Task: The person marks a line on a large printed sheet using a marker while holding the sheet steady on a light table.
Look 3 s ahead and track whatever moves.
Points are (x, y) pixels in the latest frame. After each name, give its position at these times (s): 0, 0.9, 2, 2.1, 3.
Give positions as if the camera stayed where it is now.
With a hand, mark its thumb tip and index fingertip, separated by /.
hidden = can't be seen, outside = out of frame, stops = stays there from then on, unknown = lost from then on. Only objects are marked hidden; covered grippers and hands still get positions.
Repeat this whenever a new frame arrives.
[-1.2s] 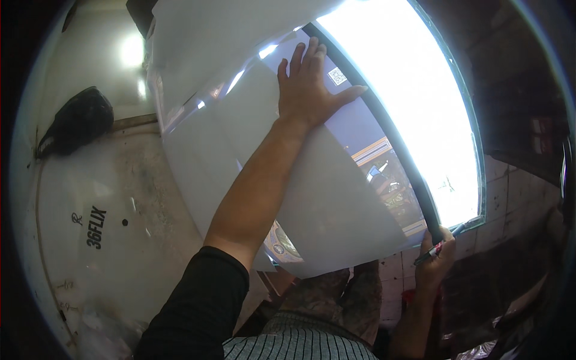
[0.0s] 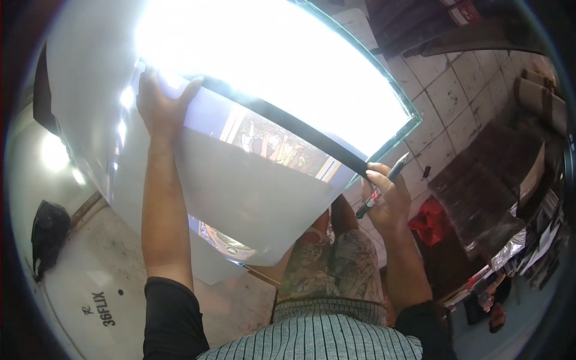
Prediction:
long dark metal ruler: (268, 111) (268, 110) (268, 110) (272, 109) (244, 86)
left hand: (199, 76)/(157, 60) (200, 77)/(157, 59) (201, 77)/(157, 59) (202, 75)/(159, 57) (219, 81)/(163, 58)
right hand: (365, 182)/(370, 170) (368, 183)/(369, 174) (367, 190)/(362, 183) (369, 190)/(364, 183) (377, 183)/(377, 185)

